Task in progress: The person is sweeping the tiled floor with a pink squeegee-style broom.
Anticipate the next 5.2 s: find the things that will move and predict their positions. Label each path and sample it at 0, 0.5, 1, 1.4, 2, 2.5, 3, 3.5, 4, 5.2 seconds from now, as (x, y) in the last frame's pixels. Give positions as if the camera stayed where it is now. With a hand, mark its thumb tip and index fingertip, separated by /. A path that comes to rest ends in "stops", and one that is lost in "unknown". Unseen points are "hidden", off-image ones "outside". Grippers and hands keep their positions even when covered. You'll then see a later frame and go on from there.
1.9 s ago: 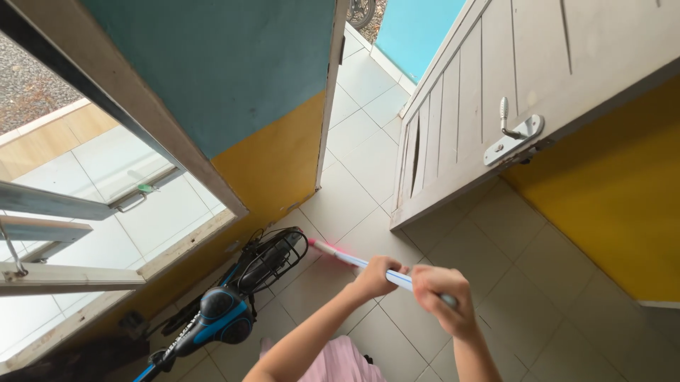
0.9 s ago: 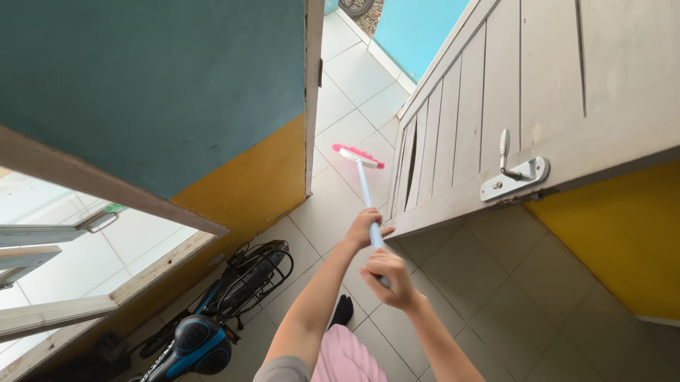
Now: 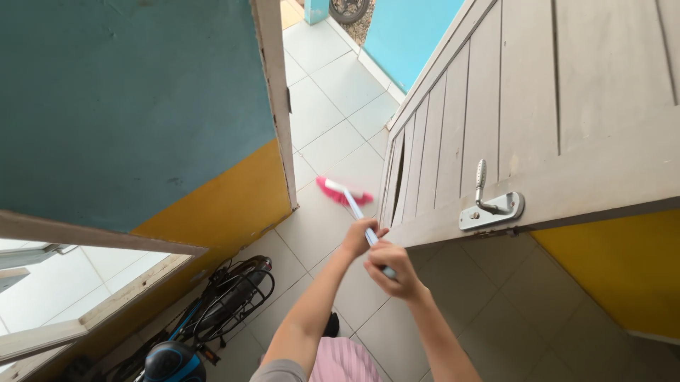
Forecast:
pink broom with pale blue handle: (357, 211) (360, 227) (355, 223) (322, 319) (332, 241) (325, 280) (320, 287) outside outside outside
left hand: (386, 228)/(371, 234) (406, 259)/(391, 262) (401, 264)/(383, 265) (380, 291)/(375, 306) (353, 251)/(348, 258) (348, 294)/(341, 297) (367, 304)/(356, 306) outside outside outside
right hand: (368, 264)/(384, 271) (395, 298)/(411, 304) (382, 314)/(389, 321) (397, 330)/(404, 344) (314, 317)/(324, 325) (315, 359)/(326, 360) outside outside outside outside

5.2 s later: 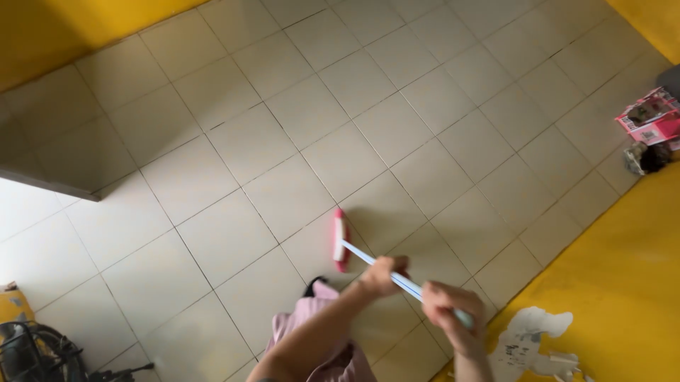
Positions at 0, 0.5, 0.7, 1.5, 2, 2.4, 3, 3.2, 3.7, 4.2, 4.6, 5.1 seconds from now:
pink broom with pale blue handle: (369, 260) (420, 252) (458, 254) outside (599, 213) (569, 193) outside outside (625, 76) (557, 46) (658, 13) (594, 26)
left hand: (407, 278)/(399, 273) (445, 259)/(441, 256) (486, 265)/(484, 260) (678, 277)/(674, 268) (592, 231)/(582, 229) (565, 200)/(562, 200) outside outside (613, 91)/(605, 94) (563, 56)/(558, 59) (669, 29)/(661, 28) (595, 38)/(587, 41)
right hand: (438, 310)/(436, 318) (536, 251)/(548, 270) (608, 260)/(615, 276) outside outside outside/(677, 205) outside outside outside (658, 7)/(660, 15) outside outside

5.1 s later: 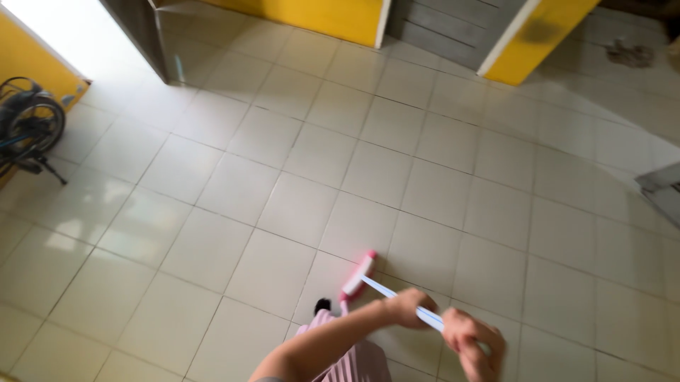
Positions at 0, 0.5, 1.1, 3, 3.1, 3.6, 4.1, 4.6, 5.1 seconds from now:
pink broom with pale blue handle: (388, 293) (299, 206) (405, 214) (423, 128) (412, 132) (311, 116) (394, 144) (312, 113) (244, 75)
left hand: (432, 324)/(428, 320) (336, 234)/(334, 230) (465, 241)/(469, 237) (457, 151)/(453, 151) (450, 144)/(445, 145) (359, 135)/(349, 136) (434, 135)/(437, 136) (358, 122)/(355, 125) (293, 93)/(289, 94)
right hand: (465, 335)/(465, 348) (356, 227)/(359, 236) (499, 201)/(489, 205) (465, 106)/(469, 110) (463, 102)/(468, 110) (387, 102)/(390, 110) (434, 108)/(429, 102) (352, 68)/(355, 77) (314, 45)/(314, 54)

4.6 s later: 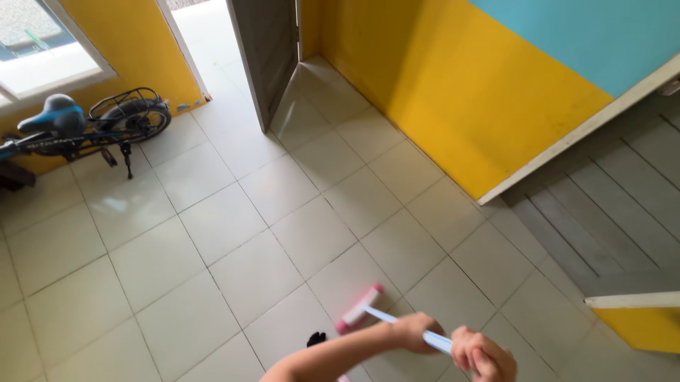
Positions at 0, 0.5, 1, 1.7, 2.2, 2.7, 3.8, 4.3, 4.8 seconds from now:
pink broom with pale blue handle: (390, 319) (339, 224) (475, 266) (376, 211) (373, 201) (339, 288) outside outside (247, 346)
left hand: (439, 348)/(433, 343) (382, 252)/(377, 250) (518, 289)/(514, 286) (405, 227)/(400, 227) (420, 204)/(407, 213) (376, 278)/(377, 273) outside outside (291, 373)/(285, 370)
right hand: (470, 344)/(468, 357) (434, 265)/(428, 274) (520, 246)/(518, 256) (447, 201)/(450, 209) (479, 183)/(481, 193) (391, 250)/(400, 267) outside outside outside

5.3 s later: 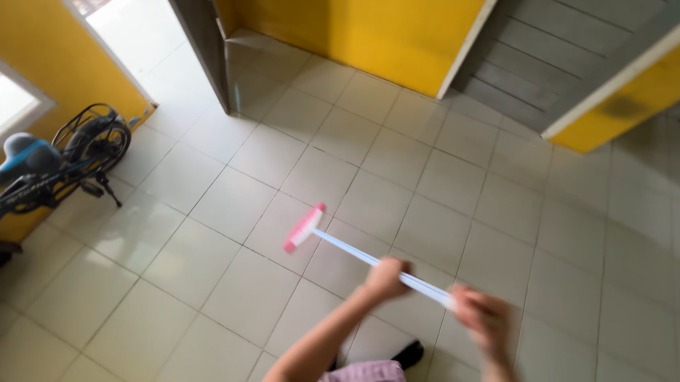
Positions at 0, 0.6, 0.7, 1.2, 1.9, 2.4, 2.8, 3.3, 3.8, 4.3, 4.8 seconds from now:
pink broom with pale blue handle: (361, 256) outside (399, 361) (348, 295) outside outside outside (276, 339) outside outside (215, 281)
left hand: (415, 286)/(406, 282) outside outside/(441, 376) (374, 312)/(368, 309) outside outside outside (324, 374)/(317, 371) outside outside (257, 315)/(254, 311)
right hand: (469, 304)/(470, 319) (444, 377)/outside outside (386, 343)/(388, 358) outside outside outside outside outside outside (225, 351)/(219, 365)

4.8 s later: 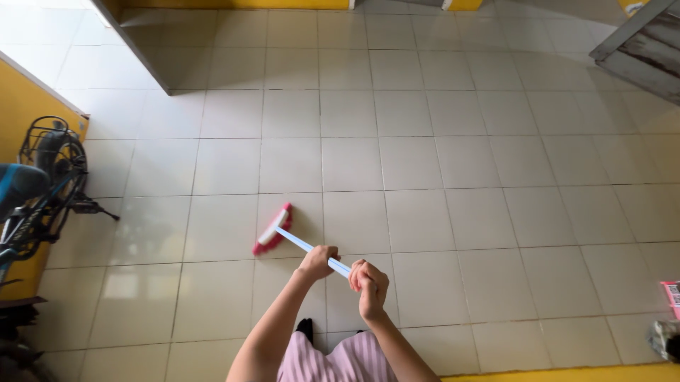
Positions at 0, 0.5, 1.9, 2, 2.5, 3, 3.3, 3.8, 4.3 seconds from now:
pink broom with pale blue handle: (305, 246) (374, 303) (263, 205) (251, 193) (247, 233) (209, 340) outside outside (142, 339)
left hand: (340, 261)/(336, 260) (444, 339)/(442, 331) (314, 210)/(307, 213) (305, 206)/(295, 208) (293, 215)/(289, 220) (280, 276)/(267, 280) (276, 362)/(260, 368) (235, 351)/(236, 353) (183, 307)/(188, 304)
right hand: (365, 276)/(367, 287) (426, 309)/(424, 319) (310, 209)/(312, 219) (303, 207)/(304, 218) (292, 210)/(298, 220) (260, 301)/(278, 289) outside/(267, 362) outside outside

